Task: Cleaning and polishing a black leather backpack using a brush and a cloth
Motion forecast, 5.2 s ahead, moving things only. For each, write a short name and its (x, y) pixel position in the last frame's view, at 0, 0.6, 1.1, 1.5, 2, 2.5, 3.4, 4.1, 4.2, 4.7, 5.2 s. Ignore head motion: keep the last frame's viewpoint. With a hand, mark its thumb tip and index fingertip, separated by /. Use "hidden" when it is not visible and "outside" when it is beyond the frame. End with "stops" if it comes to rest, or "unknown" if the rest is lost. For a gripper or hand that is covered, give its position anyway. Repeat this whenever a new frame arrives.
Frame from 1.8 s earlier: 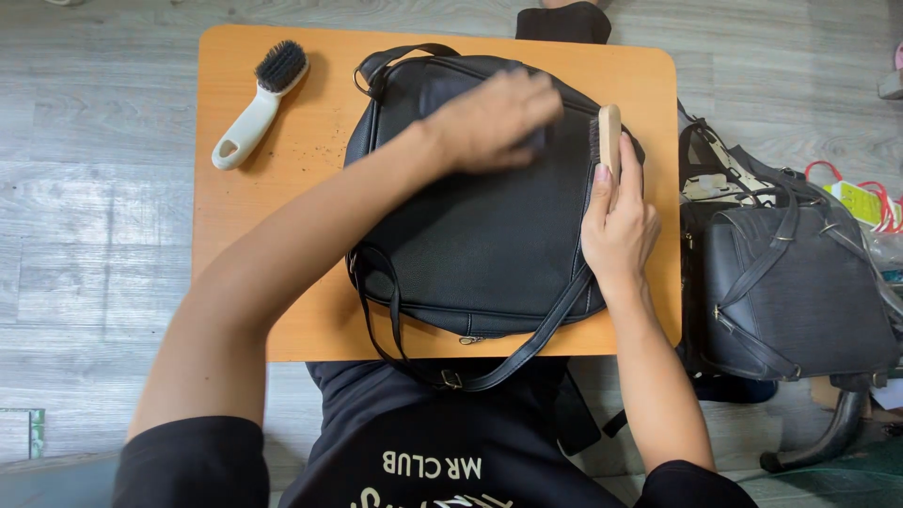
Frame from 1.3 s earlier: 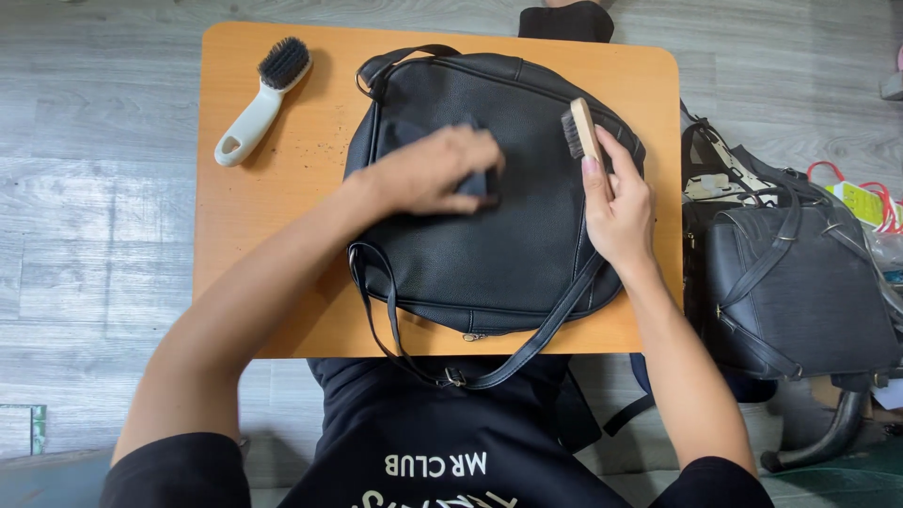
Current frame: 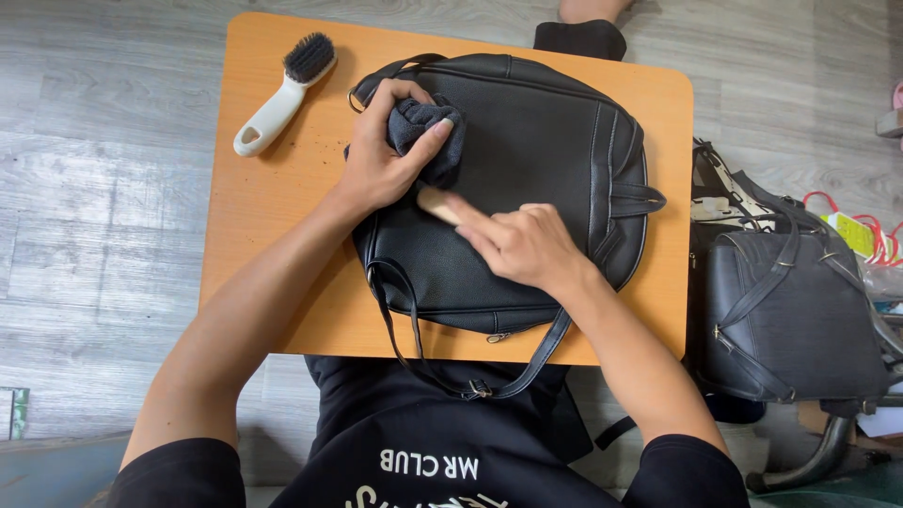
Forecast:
dark gray cloth: (427, 137) (426, 136) (453, 226) (441, 192) (411, 130) (413, 133) (469, 190) (440, 121) (437, 123) (477, 140) (469, 169)
small wooden brush: (449, 209) (497, 159) (563, 111) (541, 117) (472, 178) (496, 158) (594, 101) (482, 169) (509, 145) (598, 100) (589, 103)
left hand: (444, 122)/(425, 105) (443, 121)/(428, 104) (486, 268)/(496, 237) (472, 229)/(485, 189) (449, 133)/(432, 108) (459, 136)/(440, 110) (516, 225)/(525, 197) (463, 110)/(448, 92) (464, 110)/(447, 93) (527, 165)/(527, 134) (523, 200)/(524, 172)
right hand: (464, 233)/(449, 196) (504, 189)/(487, 151) (572, 138)/(579, 102) (552, 145)/(556, 111) (501, 191)/(482, 157) (510, 185)/(500, 152) (596, 135)/(611, 98) (504, 188)/(494, 156) (521, 173)/(512, 135) (598, 130)/(614, 96) (588, 132)/(602, 98)

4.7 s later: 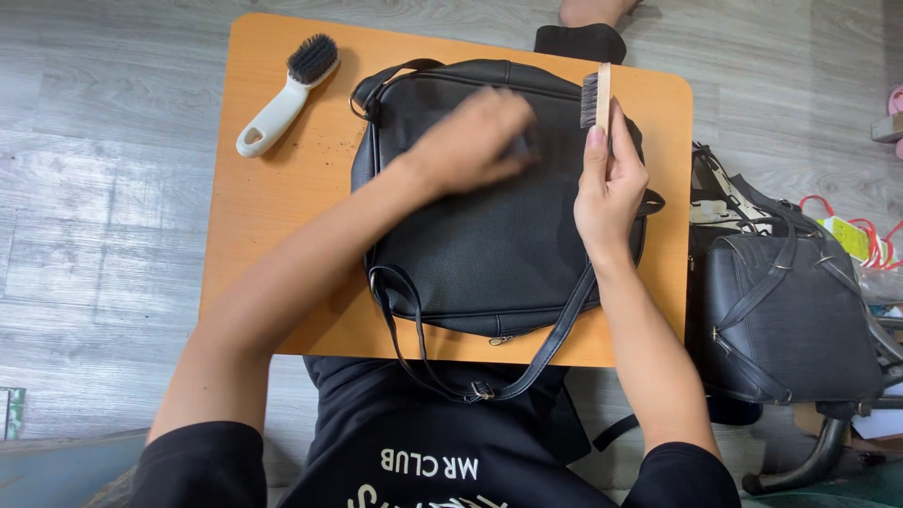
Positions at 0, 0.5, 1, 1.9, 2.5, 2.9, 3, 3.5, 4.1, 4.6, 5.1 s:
dark gray cloth: (477, 141) (469, 170) (428, 133) (458, 113) (456, 164) (441, 186) (425, 168) (413, 140) (408, 134) (417, 111) (410, 120)
small wooden brush: (598, 103) (589, 106) (483, 183) (591, 106) (579, 107) (539, 124) (524, 136) (468, 179) (466, 180) (565, 73) (558, 80)
left hand: (527, 166)/(527, 136) (522, 201)/(524, 174) (466, 125)/(450, 106) (517, 116)/(497, 93) (506, 197)/(516, 159) (491, 205)/(490, 175) (478, 187)/(478, 159) (441, 128)/(422, 106) (438, 125)/(419, 105) (457, 104)/(435, 84) (460, 136)/(449, 112)
right hand: (598, 133)/(614, 99) (588, 134)/(602, 100) (492, 186)/(484, 148) (588, 137)/(605, 99) (579, 141)/(593, 106) (549, 149)/(553, 114) (535, 160)/(535, 125) (473, 181)/(453, 159) (473, 183)/(454, 168) (564, 105)/(570, 64) (565, 106)/(572, 73)

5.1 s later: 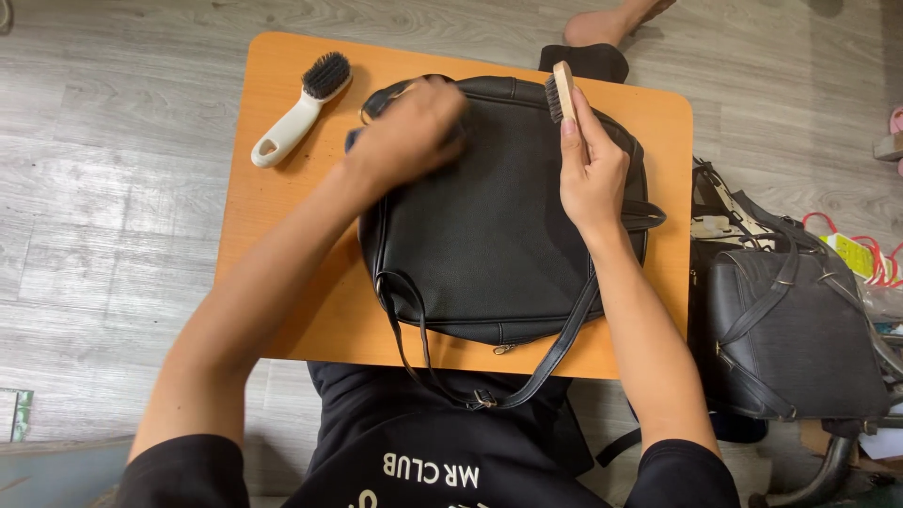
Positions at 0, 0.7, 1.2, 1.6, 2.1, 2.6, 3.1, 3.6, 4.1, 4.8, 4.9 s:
dark gray cloth: (420, 135) (373, 151) (354, 136) (357, 136) (444, 274) (438, 232) (429, 211) (407, 160) (385, 138) (397, 147) (398, 146)
small wooden brush: (563, 99) (469, 168) (460, 177) (454, 192) (534, 109) (530, 113) (528, 120) (526, 119) (427, 252) (438, 216) (473, 169)
left hand: (469, 151)/(458, 128) (353, 109)/(363, 109) (313, 79)/(336, 86) (328, 87)/(340, 81) (469, 288)/(473, 264) (463, 240)/(460, 214) (460, 220)/(452, 197) (444, 181)/(434, 159) (399, 130)/(384, 115) (410, 129)/(392, 117) (411, 129)/(392, 117)
right hand: (569, 124)/(577, 92) (486, 206)/(459, 183) (484, 206)/(462, 184) (480, 214)/(459, 198) (547, 134)/(547, 100) (544, 137)/(544, 102) (539, 138)/(540, 107) (539, 140)/(537, 107) (459, 249)/(430, 238) (467, 225)/(460, 221) (490, 196)/(479, 177)

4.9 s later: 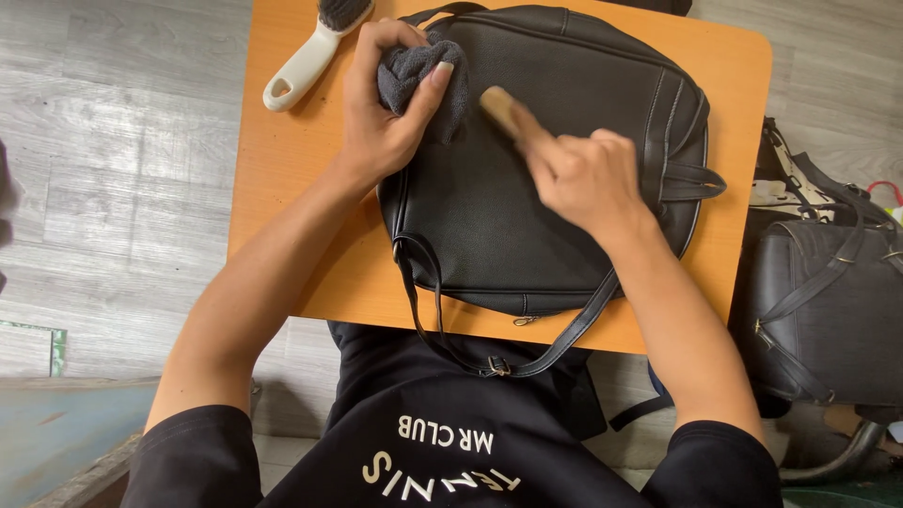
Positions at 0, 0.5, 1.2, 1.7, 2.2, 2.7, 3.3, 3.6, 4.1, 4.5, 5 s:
black leather backpack: (540, 159) (537, 159) (538, 159) (543, 158) (541, 159) (544, 161) (544, 159) (544, 154) (547, 142) stops
dark gray cloth: (426, 86) (427, 86) (429, 84) (447, 150) (447, 164) (455, 167) (443, 116) (452, 89) (461, 101) (452, 81) (444, 89)
small wooden brush: (509, 117) (506, 116) (509, 120) (601, 48) (591, 46) (579, 53) (564, 43) (556, 35) (550, 92) (484, 202) (552, 131)
left hand: (442, 65)/(421, 48) (446, 71)/(424, 48) (446, 67)/(425, 46) (487, 190)/(488, 156) (482, 202)/(482, 168) (473, 212)/(477, 151) (487, 138)/(476, 95) (476, 111)/(484, 65) (484, 139)/(499, 90) (475, 101)/(467, 59) (459, 116)/(469, 72)
right hand: (526, 149)/(516, 126) (522, 155)/(505, 126) (526, 159)/(501, 125) (608, 91)/(619, 45) (602, 84)/(617, 42) (585, 86)/(602, 42) (571, 79)/(585, 27) (562, 71)/(576, 21) (573, 120)/(566, 73) (516, 212)/(490, 181) (555, 166)/(539, 127)

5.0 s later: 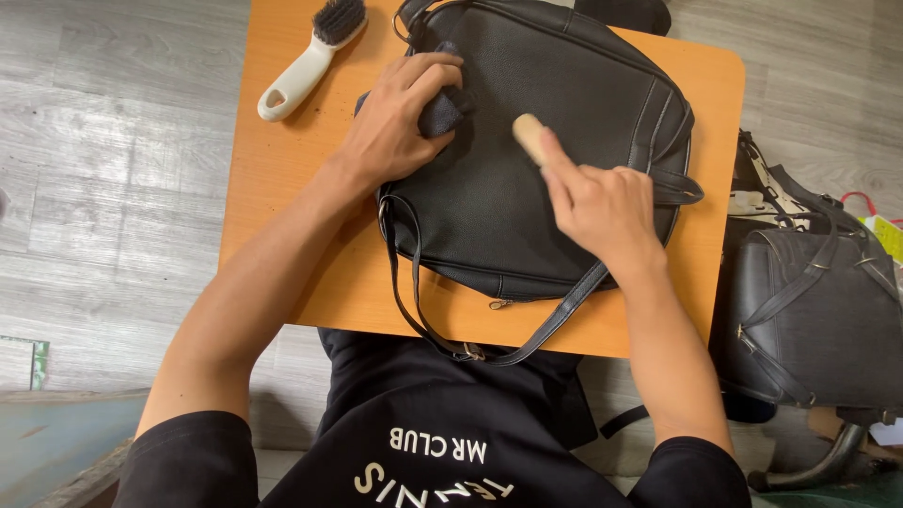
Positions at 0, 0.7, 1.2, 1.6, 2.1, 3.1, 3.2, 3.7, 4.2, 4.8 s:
black leather backpack: (533, 148) (535, 151) (527, 153) (527, 155) (527, 158) (530, 160) stops
dark gray cloth: (435, 103) (443, 106) (486, 206) (474, 194) (474, 211) (457, 95) (457, 95) (458, 95) (482, 177) (440, 153)
small wooden brush: (538, 144) (476, 203) (591, 102) (589, 102) (585, 106) (526, 154) (486, 193) (524, 153) (584, 110) (584, 112)
left hand: (449, 130)/(458, 88) (455, 135)/(463, 93) (516, 257)/(526, 205) (498, 227)/(514, 192) (494, 243)/(505, 211) (473, 111)/(474, 74) (471, 109)/(473, 73) (474, 111)/(476, 73) (508, 215)/(530, 178) (471, 206)/(479, 162)
right hand: (541, 177)/(526, 141) (507, 215)/(480, 184) (598, 133)/(611, 95) (595, 133)/(607, 94) (592, 134)/(602, 96) (533, 187)/(518, 147) (510, 218)/(493, 184) (542, 184)/(533, 146) (591, 136)/(602, 100) (593, 136)/(599, 102)

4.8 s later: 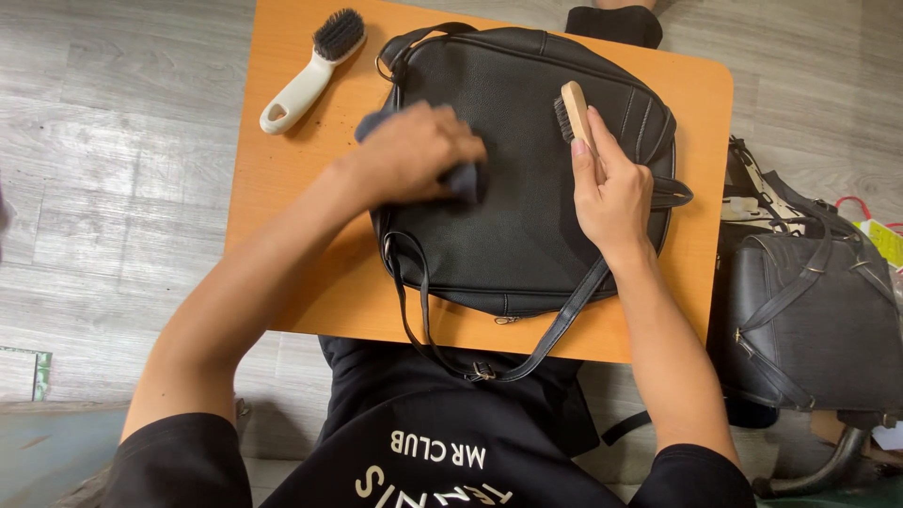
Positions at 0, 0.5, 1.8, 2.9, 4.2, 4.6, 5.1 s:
black leather backpack: (522, 171) (521, 170) (520, 168) (517, 175) (532, 165) (540, 153) (538, 152)
dark gray cloth: (435, 161) (455, 164) (457, 94) (469, 226) (416, 122) (428, 95) (431, 93)
small wooden brush: (574, 119) (573, 117) (491, 191) (558, 120) (582, 103) (576, 104) (715, 62)
left hand: (466, 212)/(473, 168) (491, 215)/(502, 183) (485, 107)/(471, 72) (485, 267)/(501, 225) (425, 133)/(451, 95) (425, 112)/(464, 69) (422, 115)/(463, 66)
right hand: (583, 142)/(589, 109) (578, 143)/(592, 110) (510, 219)/(497, 183) (573, 149)/(575, 115) (588, 131)/(600, 95) (585, 135)/(598, 97) (712, 90)/(723, 55)

